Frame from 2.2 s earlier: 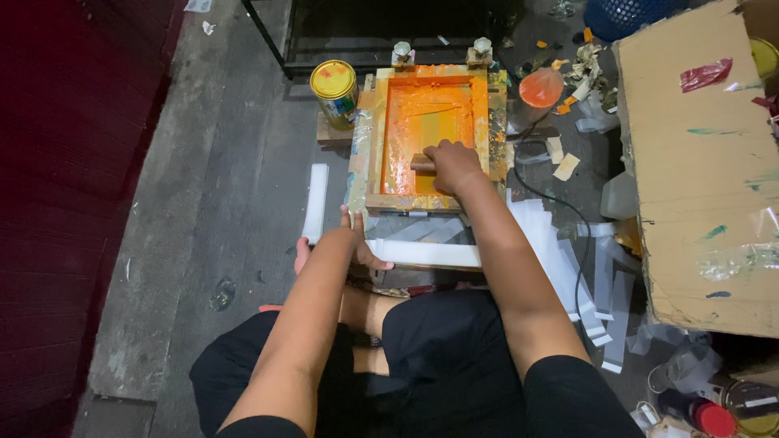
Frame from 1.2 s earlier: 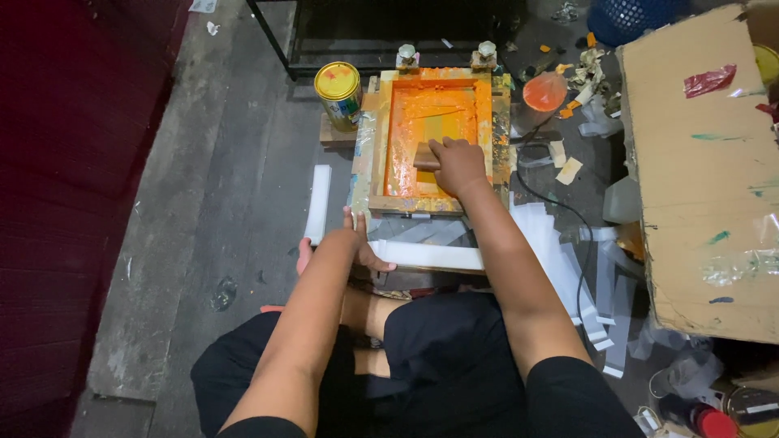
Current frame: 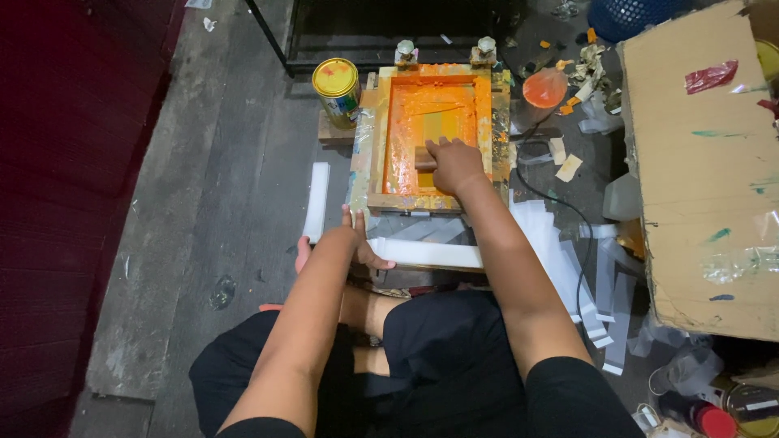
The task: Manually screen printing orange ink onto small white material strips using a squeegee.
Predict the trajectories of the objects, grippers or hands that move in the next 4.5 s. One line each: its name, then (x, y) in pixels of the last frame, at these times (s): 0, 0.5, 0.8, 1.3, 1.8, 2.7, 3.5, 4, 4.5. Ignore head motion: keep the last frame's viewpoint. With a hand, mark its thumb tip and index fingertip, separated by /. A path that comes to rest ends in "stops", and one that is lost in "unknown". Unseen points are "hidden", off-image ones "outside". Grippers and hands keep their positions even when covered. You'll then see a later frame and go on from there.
wooden squeegee: (435, 158) (433, 164) (431, 158) (424, 181) (435, 155) (434, 156) (435, 148) (434, 183) (435, 152)
right hand: (440, 169)/(428, 144) (440, 181)/(425, 149) (436, 173)/(427, 147) (438, 187)/(426, 183) (442, 167)/(432, 141) (438, 164)/(426, 144) (440, 157)/(428, 139) (439, 192)/(425, 182) (433, 156)/(423, 144)

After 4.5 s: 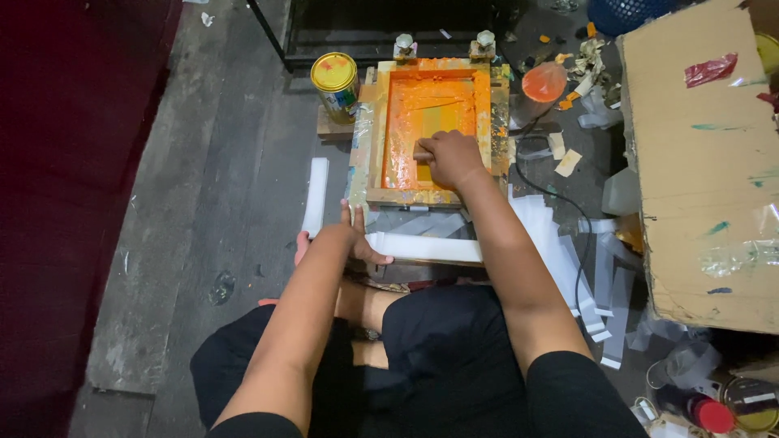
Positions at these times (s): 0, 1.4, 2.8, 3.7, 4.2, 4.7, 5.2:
wooden squeegee: (432, 151) (470, 182) (471, 173) (478, 157) (473, 158) (467, 159) (466, 163)
wooden printing screen with orange ink: (430, 131) (430, 131) (436, 124) (440, 120) (439, 117) (432, 120) (432, 118)
translucent white strip: hidden hidden (427, 199) (427, 199) (427, 199) (414, 202) (402, 205)
left hand: (389, 260)/(356, 208) (388, 274)/(359, 207) (383, 269)/(358, 203) (358, 232)/(361, 205) (363, 208)/(351, 183) (419, 208)/(423, 185) (391, 228)/(398, 219)
right hand: (431, 155)/(421, 143) (464, 194)/(464, 169) (449, 191)/(455, 160) (448, 180)/(464, 152) (444, 179)/(462, 148) (439, 181)/(458, 148) (440, 182)/(456, 147)

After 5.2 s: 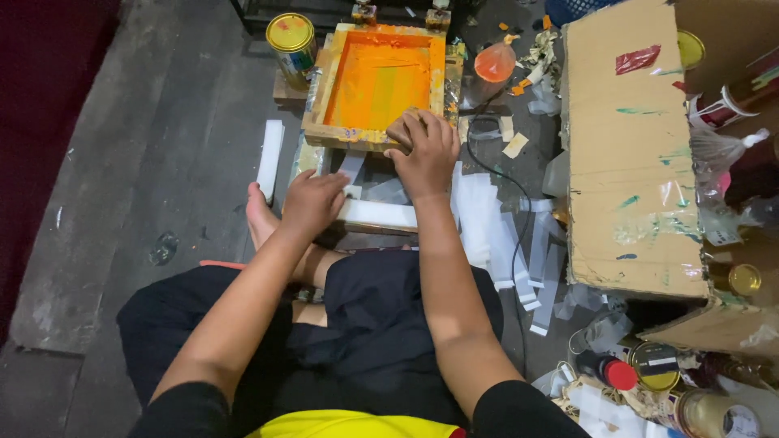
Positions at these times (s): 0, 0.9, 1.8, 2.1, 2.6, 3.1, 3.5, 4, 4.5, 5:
wooden squeegee: (411, 130) (419, 144) stops
translucent white strip: (351, 168) (323, 233) (361, 358) (338, 367) (293, 373) (286, 395) (280, 408) (293, 413) (318, 415) (325, 348)
left hand: (338, 191)/(346, 182) (251, 282)/(248, 272) (285, 378)/(280, 365) (259, 385)/(254, 373) (217, 382)/(210, 369) (210, 396)/(197, 382) (205, 409)/(196, 406) (204, 412)/(197, 419) (236, 400)/(232, 396) (244, 371)/(244, 348)
right hand: (388, 150)/(403, 115) (390, 202)/(383, 169) (315, 366)/(322, 344) (346, 362)/(356, 352) (375, 387)/(380, 367) (383, 417)/(375, 404) (384, 429)/(377, 429) outside outside (410, 372)/(415, 369)

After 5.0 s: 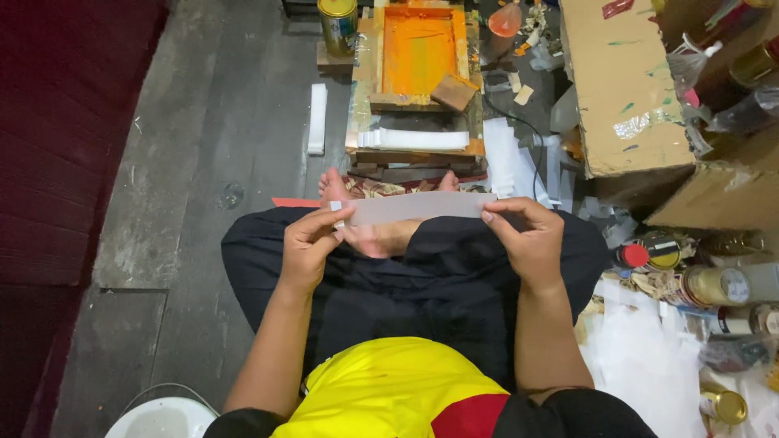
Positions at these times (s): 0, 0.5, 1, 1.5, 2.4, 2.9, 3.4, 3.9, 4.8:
translucent white strip: (414, 207) (403, 176) (408, 162) (407, 154) (398, 149) (408, 143) (427, 141) (456, 161) (414, 146)
left hand: (347, 235)/(350, 212) (338, 218)/(338, 190) (347, 199)/(344, 175) (354, 175)/(346, 160) (424, 135)/(422, 112) (422, 127)/(435, 116) (388, 134)/(393, 128) (407, 156)/(410, 152) (370, 138)/(374, 134)
right hand: (481, 215)/(487, 207) (467, 181)/(475, 172) (472, 161)/(480, 151) (463, 149)/(477, 124) (450, 146)/(454, 143) (462, 143)/(463, 140) (484, 135)/(485, 134) (440, 157)/(427, 145) (458, 141)/(445, 138)

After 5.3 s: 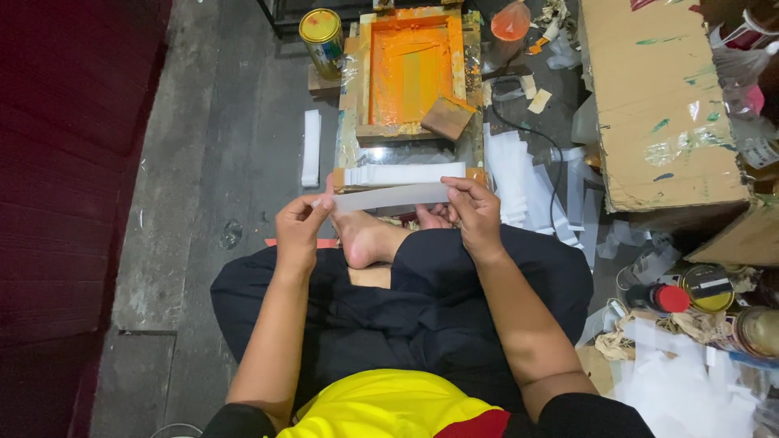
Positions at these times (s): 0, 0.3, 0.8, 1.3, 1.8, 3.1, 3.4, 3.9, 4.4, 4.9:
translucent white strip: (387, 196) (388, 197) (385, 206) (396, 211) (421, 232) (351, 236) (337, 257) (356, 224) (316, 157) (304, 122)
left hand: (335, 201)/(331, 201) (334, 208)/(333, 200) (333, 226)/(334, 214) (338, 237)/(337, 216) (366, 248)/(364, 232) (348, 268)/(340, 237) (374, 246)/(370, 226) (312, 229)/(319, 219) (294, 179)/(287, 168) (301, 175)/(300, 161)
right hand: (451, 190)/(444, 179) (451, 191)/(445, 181) (443, 199)/(444, 192) (449, 200)/(465, 175) (405, 240)/(395, 211) (416, 221)/(410, 206) (391, 239)/(385, 221) (416, 212)/(410, 199) (359, 138)/(350, 129) (315, 83)/(306, 78)

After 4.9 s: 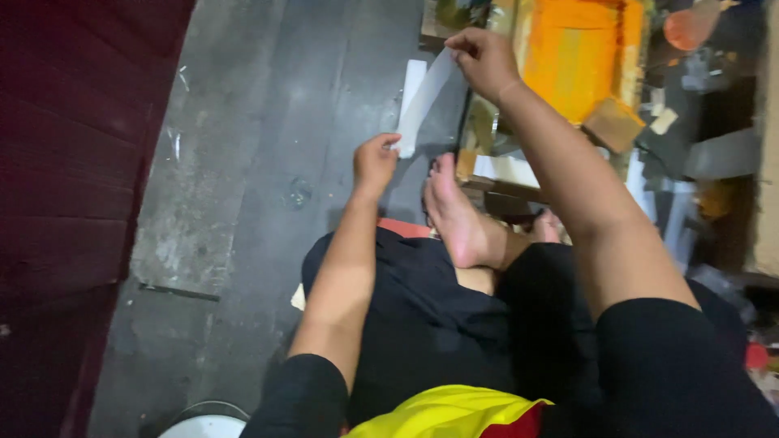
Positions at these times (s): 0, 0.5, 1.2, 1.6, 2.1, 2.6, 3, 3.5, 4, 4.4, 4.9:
translucent white strip: (425, 97) (409, 97) (407, 106) (411, 115) (410, 118) (408, 117) (402, 113) stops
left hand: (394, 155)/(398, 139) (404, 151)/(404, 130) (407, 160)/(406, 136) (410, 160)/(405, 139) (413, 176)/(418, 145) (409, 176)/(415, 147) (410, 158)/(408, 123) (401, 151)/(398, 130) (482, 196)/(486, 168) (492, 200)/(499, 155) (487, 189)/(488, 164)
right hand: (458, 55)/(450, 45) (427, 55)/(419, 49) (425, 74)/(413, 62) (414, 87)/(408, 62) (405, 91)/(405, 75) (404, 91)/(404, 73) (403, 71)/(398, 40) (504, 175)/(499, 147) (579, 203)/(585, 171) (564, 209)/(569, 169) (560, 201)/(560, 176)

